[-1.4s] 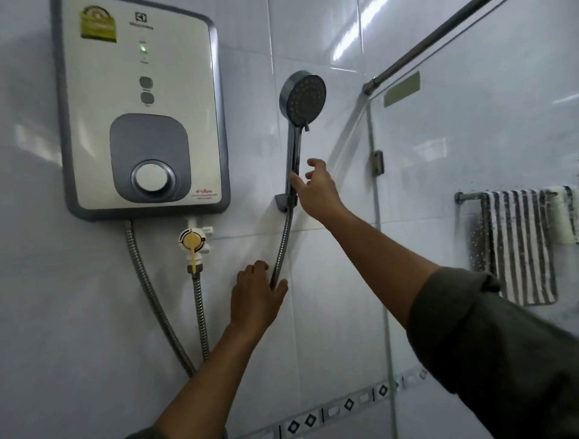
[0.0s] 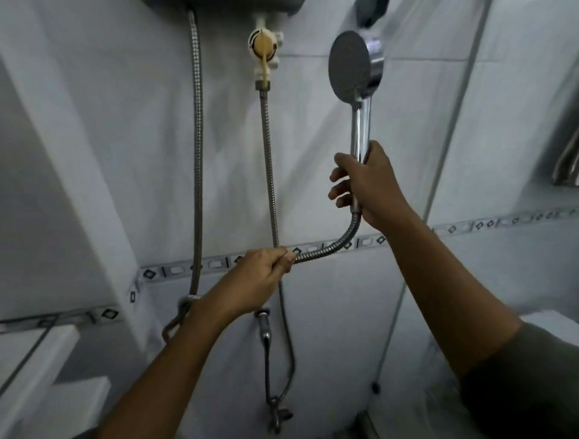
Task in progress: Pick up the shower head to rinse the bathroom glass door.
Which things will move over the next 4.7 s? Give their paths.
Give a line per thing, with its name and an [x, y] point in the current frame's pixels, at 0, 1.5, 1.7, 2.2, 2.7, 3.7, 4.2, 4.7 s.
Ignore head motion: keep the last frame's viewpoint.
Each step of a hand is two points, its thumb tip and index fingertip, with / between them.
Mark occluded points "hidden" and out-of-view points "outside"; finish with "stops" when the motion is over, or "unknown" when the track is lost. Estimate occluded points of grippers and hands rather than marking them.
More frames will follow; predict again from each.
chrome handheld shower head: [360, 101] [331, 314] [333, 314] [345, 317] [450, 288] hidden hidden hidden
flexible metal shower hose: [267, 266] [223, 367] [223, 367] [223, 365] [263, 366] outside outside outside
chrome faucet lever: [265, 339] [267, 351] stops
left hand: [292, 252]/[286, 272] [274, 354]/[277, 366] [275, 353]/[278, 366] [284, 360]/[281, 382] [351, 360]/[328, 384] outside outside outside
right hand: [339, 158]/[347, 156] [323, 338]/[323, 350] [324, 337]/[323, 351] [343, 341]/[330, 347] [437, 311]/[427, 322] unknown

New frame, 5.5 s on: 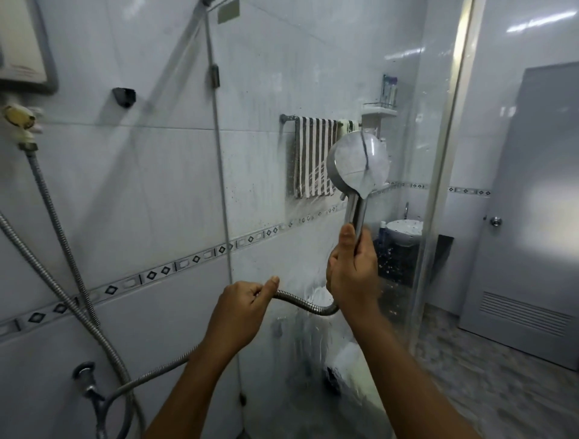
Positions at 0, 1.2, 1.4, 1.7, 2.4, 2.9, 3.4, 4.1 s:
chrome handheld shower head: [358, 192] [298, 80] [332, 66] [394, 55] outside outside outside [229, 54]
flexible metal shower hose: [172, 365] [241, 208] [257, 204] [299, 207] [278, 155] [257, 149] [230, 148] [220, 196]
left hand: [276, 278]/[254, 311] [236, 197]/[222, 225] [253, 192]/[241, 221] [294, 194]/[279, 223] [267, 142]/[257, 176] [247, 136]/[243, 171] [222, 133]/[209, 165] [223, 198]/[212, 207]
right hand: [345, 224]/[336, 238] [293, 112]/[293, 131] [319, 105]/[322, 129] [370, 101]/[372, 131] [350, 32]/[348, 65] [326, 29]/[323, 59] [276, 38]/[282, 69] [229, 82]/[235, 104]

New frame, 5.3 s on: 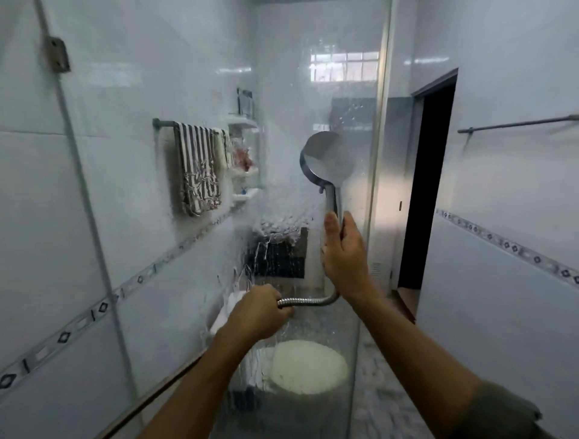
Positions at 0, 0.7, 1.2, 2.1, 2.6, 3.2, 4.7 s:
chrome handheld shower head: [331, 184] [351, 295] [350, 299] [264, 241] [232, 239] [339, 323] outside
flexible metal shower hose: [194, 364] outside outside outside outside outside hidden
left hand: [292, 307]/[282, 315] [315, 410]/[307, 416] [327, 416]/[319, 431] [241, 390]/[232, 415] [202, 397]/[189, 424] outside outside
right hand: [327, 215]/[325, 228] [346, 326]/[348, 341] [349, 328]/[352, 343] [267, 266]/[264, 280] [230, 266]/[228, 283] [332, 351]/[332, 366] outside

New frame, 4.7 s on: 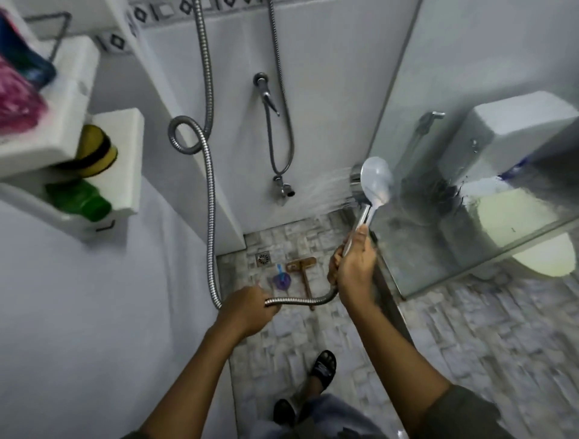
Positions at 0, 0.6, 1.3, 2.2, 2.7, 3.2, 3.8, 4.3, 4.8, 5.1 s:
chrome handheld shower head: [370, 203] [287, 297] [347, 319] [520, 359] [533, 330] [486, 296] [350, 271] [304, 241] [354, 241] [422, 261]
flexible metal shower hose: [212, 253] [162, 349] [199, 346] [290, 305] [287, 298] [267, 286] [209, 296] [165, 305] [200, 287] [238, 272]
left hand: [281, 306]/[263, 318] [227, 417]/outside [267, 427]/outside [373, 411]/[355, 416] [384, 394]/[364, 400] [351, 370]/[332, 378] [273, 365]/[257, 381] [220, 350]/[210, 369] [260, 341]/[246, 359] [312, 339]/[297, 350]
right hand: [360, 226]/[342, 243] [285, 324]/[271, 337] [342, 341]/[327, 360] [503, 376]/[475, 389] [509, 350]/[489, 364] [458, 317]/[440, 332] [339, 295]/[329, 314] [294, 272]/[280, 283] [341, 272]/[327, 278] [408, 284]/[390, 298]

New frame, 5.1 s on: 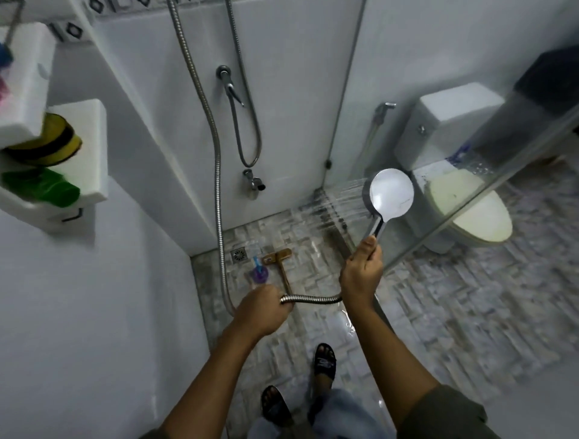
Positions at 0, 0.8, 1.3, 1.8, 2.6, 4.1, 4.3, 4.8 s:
chrome handheld shower head: [383, 215] [422, 165] [374, 150] [334, 186] [391, 218] [350, 118] [333, 92] [306, 60]
flexible metal shower hose: [221, 244] [269, 204] [264, 208] [236, 234] [255, 237] [256, 175] [248, 155] [241, 142]
left hand: [294, 299]/[280, 311] [341, 250]/[332, 261] [321, 241]/[316, 249] [307, 274]/[299, 286] [333, 302]/[320, 311] [302, 211]/[293, 218] [293, 182]/[282, 189] [256, 137]/[259, 141]
right hand: [372, 236]/[359, 252] [413, 183]/[400, 197] [369, 168]/[362, 185] [339, 204]/[333, 221] [389, 239]/[378, 256] [347, 134]/[342, 155] [330, 108]/[325, 129] [301, 74]/[296, 95]

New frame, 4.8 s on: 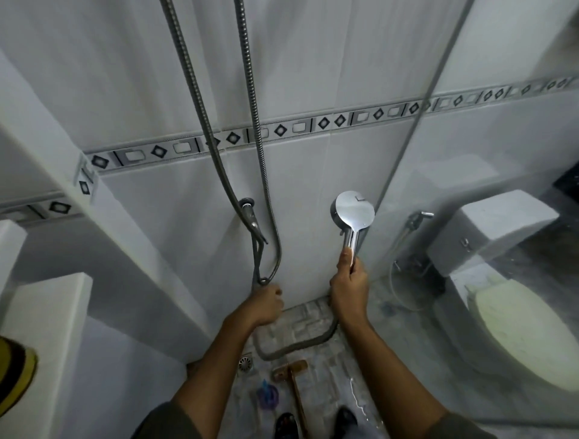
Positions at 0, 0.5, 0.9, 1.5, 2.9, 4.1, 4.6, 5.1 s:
chrome handheld shower head: [352, 229] [335, 217] [328, 208] [321, 204] [410, 50] hidden hidden hidden
flexible metal shower hose: [261, 344] [283, 303] [279, 295] [273, 298] [249, 166] outside outside [255, 8]
chrome faucet lever: [260, 234] [257, 235] [256, 227] [256, 221] [256, 221] hidden hidden hidden
left hand: [278, 300]/[282, 302] [271, 236]/[265, 250] [265, 238]/[256, 242] [271, 290]/[266, 284] [279, 95]/[263, 105] outside outside outside
right hand: [346, 249]/[337, 269] [330, 234]/[324, 254] [324, 223]/[320, 245] [319, 220]/[312, 240] [386, 82]/[368, 99] unknown

